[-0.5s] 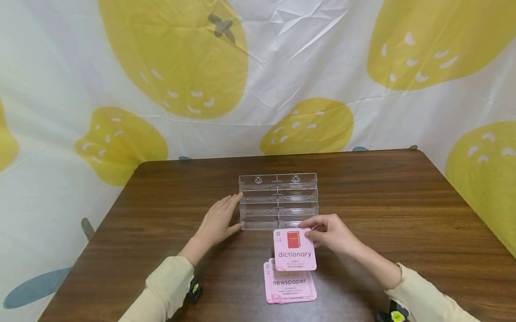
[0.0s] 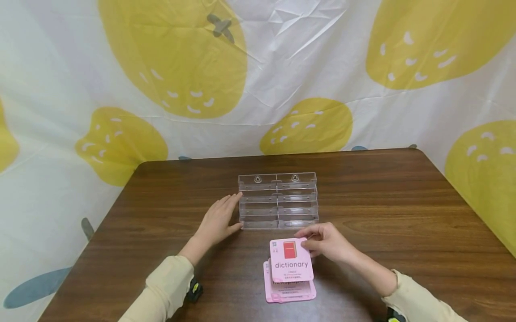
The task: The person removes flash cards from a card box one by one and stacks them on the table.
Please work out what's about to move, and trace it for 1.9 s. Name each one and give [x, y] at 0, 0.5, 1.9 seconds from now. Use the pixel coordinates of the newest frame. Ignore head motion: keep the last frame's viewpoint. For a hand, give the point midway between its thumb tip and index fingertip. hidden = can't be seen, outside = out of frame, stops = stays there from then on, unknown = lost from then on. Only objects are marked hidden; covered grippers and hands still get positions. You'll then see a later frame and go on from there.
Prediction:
pink dictionary flash card: [291, 260] [289, 271] [291, 275]
right hand: [299, 237] [297, 246] [298, 252]

